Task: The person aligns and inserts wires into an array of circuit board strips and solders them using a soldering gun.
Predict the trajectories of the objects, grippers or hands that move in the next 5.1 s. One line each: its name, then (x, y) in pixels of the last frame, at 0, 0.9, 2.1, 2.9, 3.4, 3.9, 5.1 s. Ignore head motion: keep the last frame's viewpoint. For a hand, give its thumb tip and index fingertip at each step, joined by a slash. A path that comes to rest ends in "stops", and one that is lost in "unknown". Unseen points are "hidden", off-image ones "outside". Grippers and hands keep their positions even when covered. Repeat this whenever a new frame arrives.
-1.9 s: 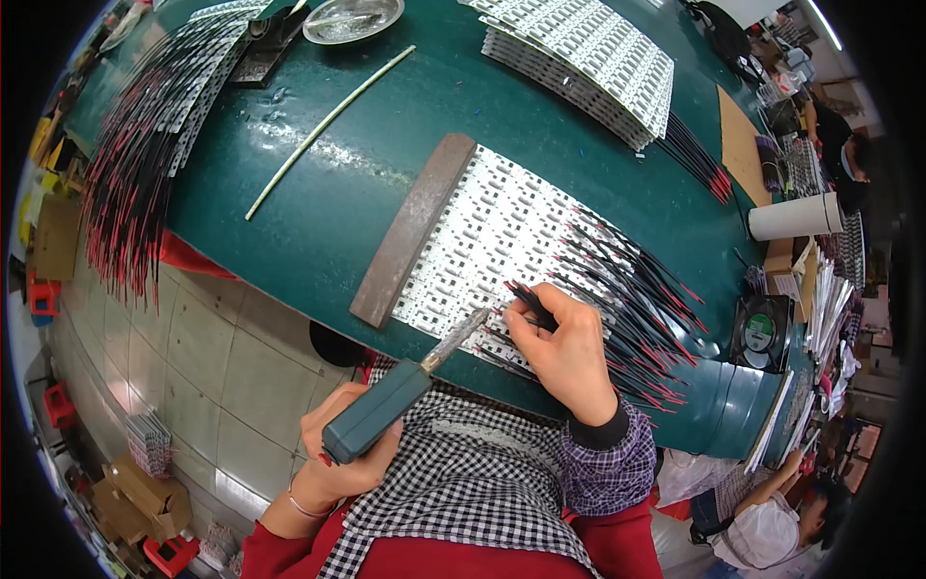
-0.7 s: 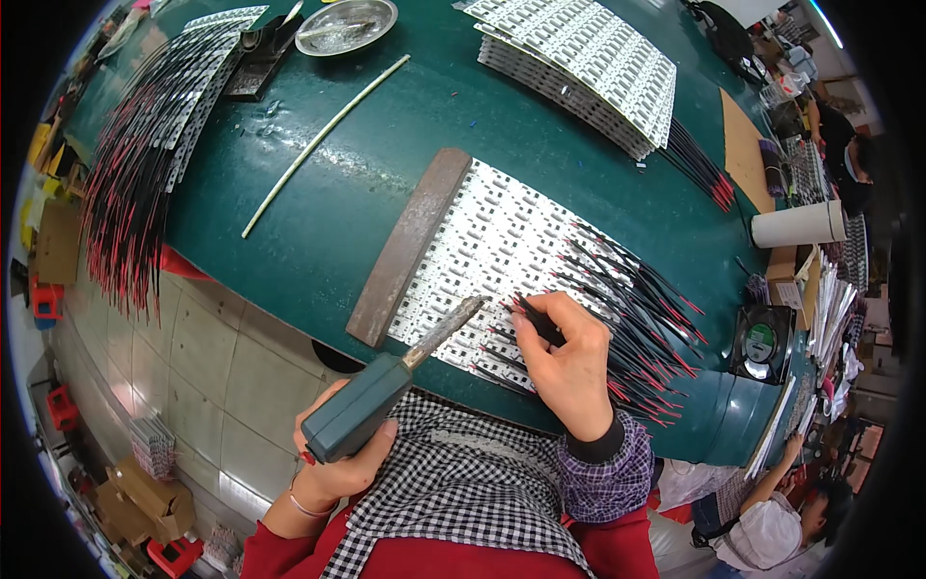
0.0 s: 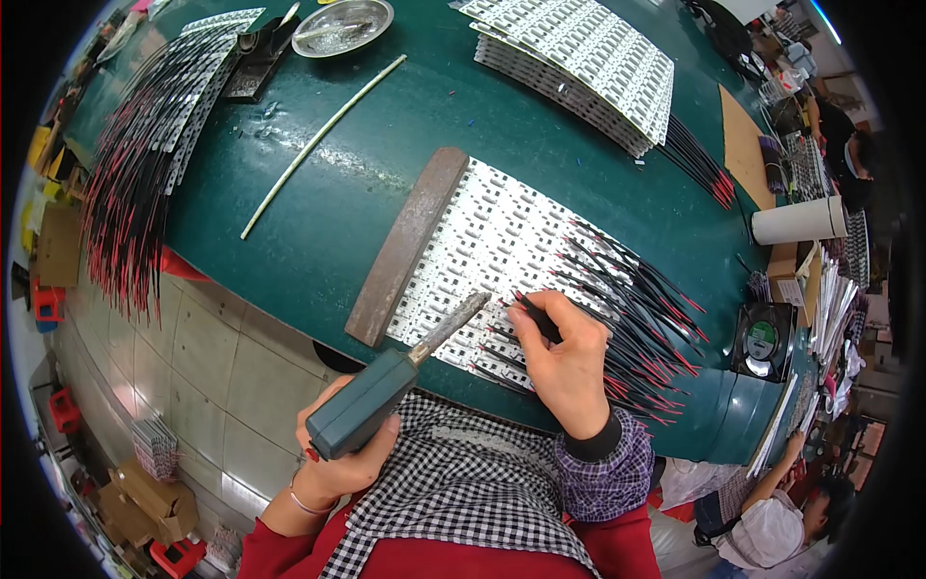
dark green soldering gun: (370, 398) (374, 403) (358, 378) (369, 376) (388, 382) (378, 384) (375, 384)
bunch of black and red wires: (541, 318) (533, 315) (559, 285) (548, 302) (544, 302) (541, 300) (538, 295)
left hand: (391, 423)/(385, 395) (393, 423)/(388, 402) (387, 417)/(374, 372) (399, 404)/(385, 366) (402, 407)/(401, 383) (396, 408)/(393, 384) (398, 410)/(393, 382)
right hand: (516, 312)/(525, 309) (512, 314)/(525, 315) (549, 299)/(552, 276) (525, 301)/(535, 292) (521, 303)/(530, 296) (521, 302)/(529, 295) (516, 297)/(526, 297)

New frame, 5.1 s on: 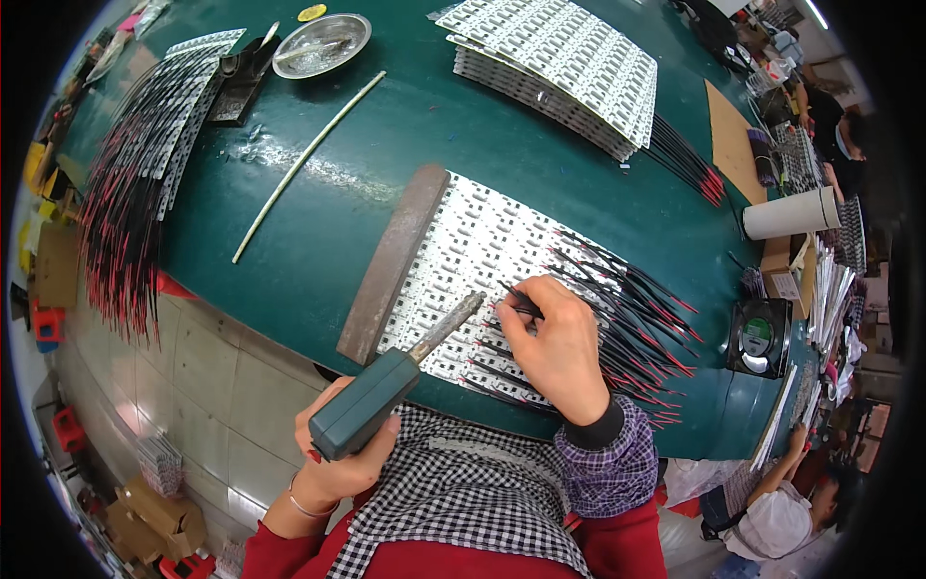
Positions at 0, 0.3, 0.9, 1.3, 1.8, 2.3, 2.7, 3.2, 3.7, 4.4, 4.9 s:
dark green soldering gun: (370, 398) (383, 401) (322, 337) (324, 315) (344, 357) (368, 374) (385, 380) (397, 384) (383, 388) (328, 375) (352, 364)
bunch of black and red wires: (527, 305) (527, 302) (551, 307) (581, 294) (544, 293) (544, 295) (544, 297) (540, 297) (542, 294) (539, 290) (548, 287)
left hand: (394, 422)/(388, 395) (397, 423)/(391, 401) (353, 406)/(350, 351) (356, 399)/(373, 327) (381, 419)/(357, 346) (401, 416)/(387, 381) (409, 416)/(398, 378) (414, 408)/(406, 380) (404, 417)/(397, 390) (371, 413)/(359, 376) (387, 407)/(369, 353)
right hand: (505, 308)/(515, 307) (505, 308)/(515, 304) (535, 312)/(542, 303) (570, 301)/(566, 273) (521, 291)/(525, 276) (520, 293)/(525, 283) (517, 295)/(526, 292) (517, 293)/(526, 292) (518, 292)/(525, 291) (518, 291)/(524, 289) (522, 281)/(529, 274)

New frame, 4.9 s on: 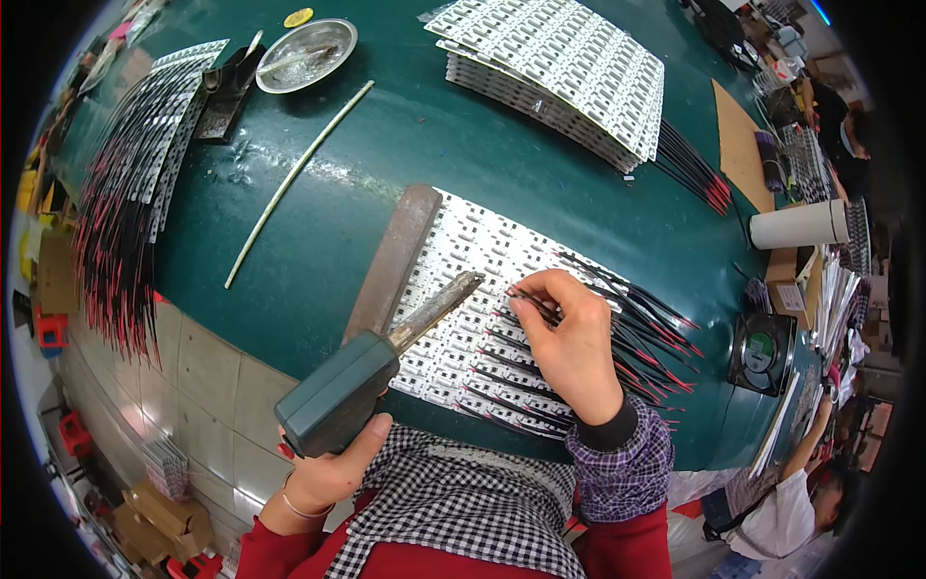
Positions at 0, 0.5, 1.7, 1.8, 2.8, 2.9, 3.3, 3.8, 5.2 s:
dark green soldering gun: (346, 386) (371, 385) (382, 390) (389, 390) (360, 375) (367, 374) (387, 369) (380, 333) (389, 371)
bunch of black and red wires: (543, 307) (545, 298) (539, 297) (539, 295) (546, 280) (551, 284) (546, 292) (552, 328) (539, 283)
left hand: (382, 428)/(362, 376) (401, 417)/(389, 379) (402, 417)/(396, 392) (405, 417)/(398, 392) (394, 403)/(379, 369) (398, 402)/(383, 366) (411, 398)/(402, 366) (427, 383)/(406, 346) (409, 405)/(402, 372)
right hand: (516, 301)/(523, 293) (517, 297)/(526, 291) (514, 294)/(521, 293) (515, 292)/(521, 290) (527, 279)/(525, 253) (528, 279)/(528, 262) (521, 281)/(531, 282) (508, 318)/(513, 314) (520, 285)/(530, 282)

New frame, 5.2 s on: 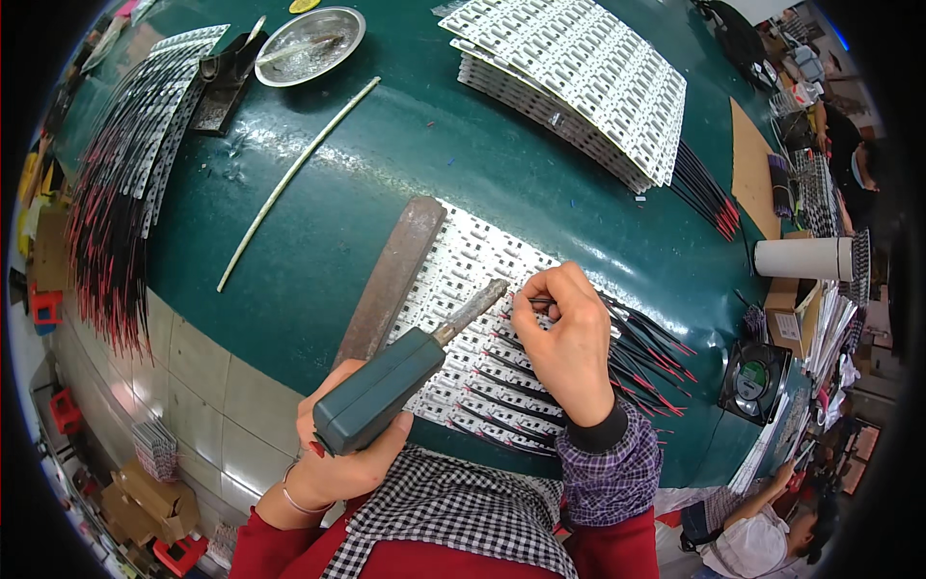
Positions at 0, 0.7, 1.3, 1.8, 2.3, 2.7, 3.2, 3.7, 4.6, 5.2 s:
dark green soldering gun: (385, 385) (391, 391) (399, 390) (345, 379) (341, 347) (344, 347) (336, 370) (402, 354) (426, 341) (425, 347)
bunch of black and red wires: hidden hidden hidden hidden (705, 192) (728, 198) (678, 314) (564, 261) stops
left hand: (404, 420)/(398, 388) (404, 418)/(402, 400) (404, 419)/(403, 401) (387, 418)/(366, 374) (372, 384)/(353, 346) (374, 383)/(360, 351) (372, 414)/(353, 369) (424, 398)/(415, 360) (432, 377)/(428, 360) (428, 380)/(424, 362)
right hand: (523, 303)/(534, 301) (524, 301)/(535, 300) (524, 294)/(532, 299) (615, 274)/(615, 266) (655, 172)/(659, 169) (700, 210)/(700, 187) (598, 281)/(596, 269) (545, 264)/(557, 254) (540, 264)/(553, 254) (538, 263)/(548, 261)

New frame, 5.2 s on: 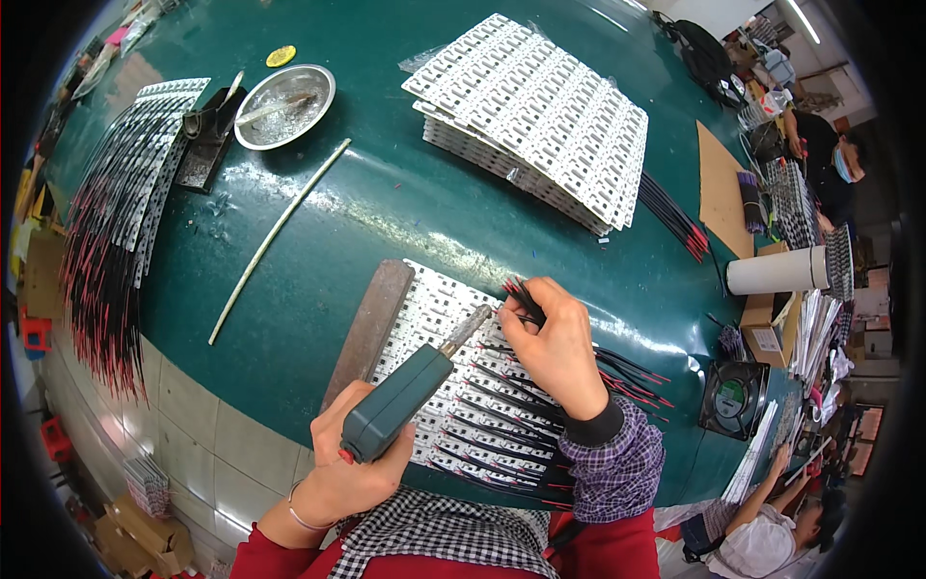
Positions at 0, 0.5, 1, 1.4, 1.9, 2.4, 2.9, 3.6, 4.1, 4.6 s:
dark green soldering gun: (402, 397) (366, 404) (383, 407) (392, 406) (388, 412) (347, 408) (341, 390) (372, 382) stops
bunch of black and red wires: (528, 303) (539, 313) (524, 334) (521, 332) (526, 325) (528, 326) (504, 297) (504, 300) (503, 299) (506, 289)
left hand: (406, 426)/(402, 410) (394, 436)/(383, 407) (397, 438)/(388, 415) (399, 438)/(394, 419) (399, 441)/(393, 421) (381, 442)/(366, 409) (370, 424)/(352, 390) (387, 418)/(375, 395) (387, 422)/(378, 404) (386, 422)/(379, 403)
right hand: (505, 311)/(515, 309) (526, 316)/(531, 306) (504, 333)/(513, 326) (507, 332)/(515, 323) (502, 329)/(508, 320) (513, 332)/(520, 324) (483, 302)/(487, 283) (482, 299)/(491, 298) stops

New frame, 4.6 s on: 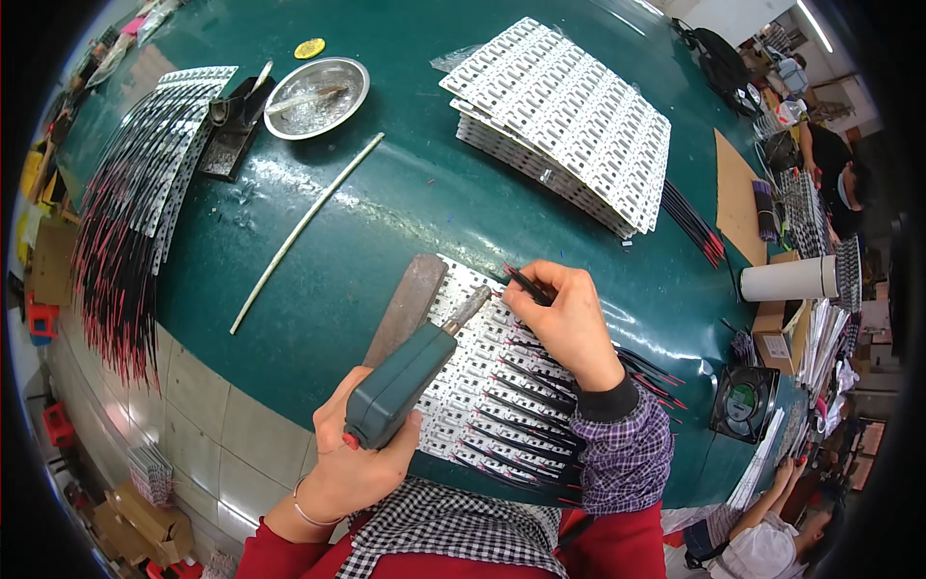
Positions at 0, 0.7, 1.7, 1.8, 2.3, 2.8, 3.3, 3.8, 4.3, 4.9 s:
dark green soldering gun: (402, 381) (368, 390) (392, 392) (394, 392) (388, 397) (393, 398) (362, 404) (380, 408) (379, 410) (386, 414)
bunch of black and red wires: (532, 288) (533, 314) (523, 312) (523, 311) (521, 310) (524, 309) (538, 325) (516, 334) stops
left hand: (412, 416)/(406, 396) (396, 425)/(379, 398) (406, 427)/(396, 404) (406, 428)/(398, 408) (402, 431)/(394, 411) (406, 434)/(398, 416) (392, 442)/(373, 413) (396, 442)/(388, 419) (396, 444)/(388, 424) (395, 450)/(389, 432)
right hand: (510, 292)/(514, 290) (515, 313)/(518, 298) (500, 314)/(510, 310) (499, 313)/(509, 309) (500, 311)/(510, 309) (502, 310)/(510, 308) (516, 319)/(516, 307) (495, 331)/(502, 326) stops

